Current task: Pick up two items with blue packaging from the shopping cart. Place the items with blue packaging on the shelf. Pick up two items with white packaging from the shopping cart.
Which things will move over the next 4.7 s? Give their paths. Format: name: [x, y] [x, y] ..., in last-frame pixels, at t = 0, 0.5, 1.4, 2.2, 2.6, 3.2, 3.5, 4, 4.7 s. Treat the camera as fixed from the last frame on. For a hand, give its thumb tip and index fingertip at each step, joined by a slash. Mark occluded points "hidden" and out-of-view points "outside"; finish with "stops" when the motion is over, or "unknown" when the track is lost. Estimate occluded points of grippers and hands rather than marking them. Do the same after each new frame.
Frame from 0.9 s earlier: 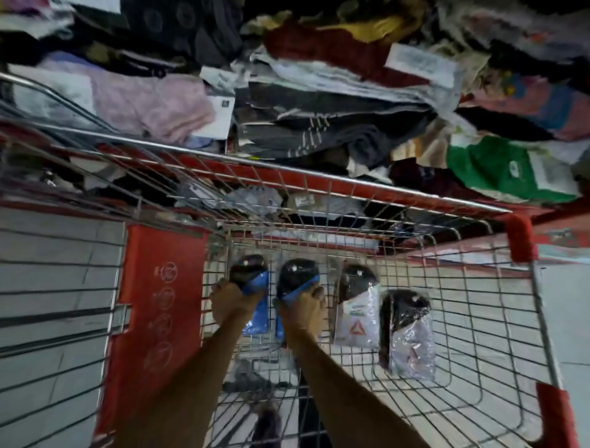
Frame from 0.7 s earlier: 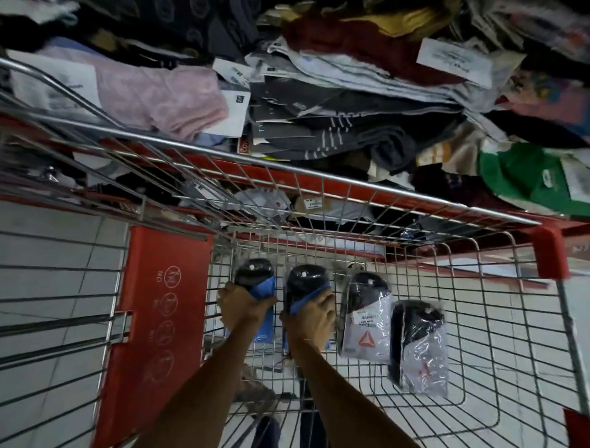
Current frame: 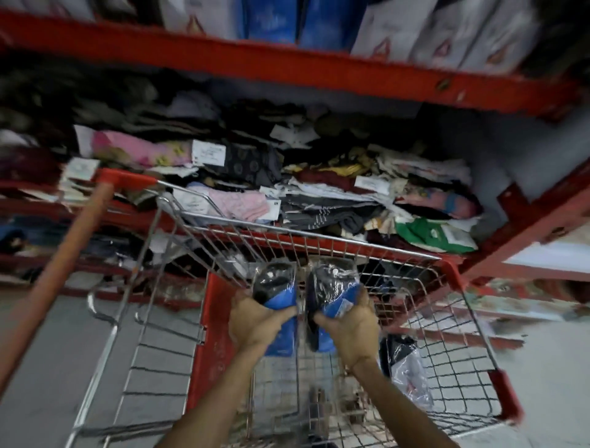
blue and black sock pack: [276, 308] [268, 163] outside outside outside stops
blue and black sock pack: [334, 303] [348, 165] outside outside outside stops
white and black Reebok sock pack: [407, 371] [407, 371] [407, 371] [407, 371] [407, 371] [407, 371] [407, 371] [401, 369] [399, 354]
left hand: [302, 305]/[266, 299] [306, 154]/[242, 140] outside outside [287, 25]/[250, 2] [331, 214]/[321, 215] [354, 281]/[347, 284] [385, 331]/[354, 326] [380, 330]/[347, 317]
right hand: [310, 314]/[359, 286] [319, 174]/[398, 126] outside [299, 3]/outside [329, 32]/[364, 6] [365, 221]/[370, 224] [399, 307]/[403, 310] [401, 355]/[420, 359] [388, 344]/[417, 337]

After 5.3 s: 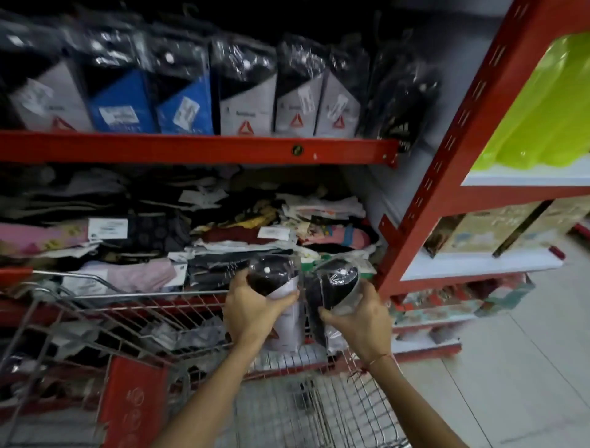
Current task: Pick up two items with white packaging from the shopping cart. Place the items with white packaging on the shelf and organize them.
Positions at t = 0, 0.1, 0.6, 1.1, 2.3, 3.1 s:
white and black Reebok sock pack: [277, 303] [277, 279] [310, 114] [324, 40] [316, 76] [312, 82]
white and black Reebok sock pack: [334, 303] [337, 276] [380, 121] [383, 55] [363, 92] [365, 92]
left hand: [300, 291]/[259, 272] [300, 263]/[254, 244] [342, 93]/[273, 72] [352, 33]/[288, 12] [339, 85]/[300, 43] [262, 88]/[255, 30]
right hand: [320, 310]/[358, 283] [322, 283]/[363, 253] [354, 119]/[419, 92] [352, 56]/[415, 41] [354, 108]/[396, 77] [310, 94]/[308, 39]

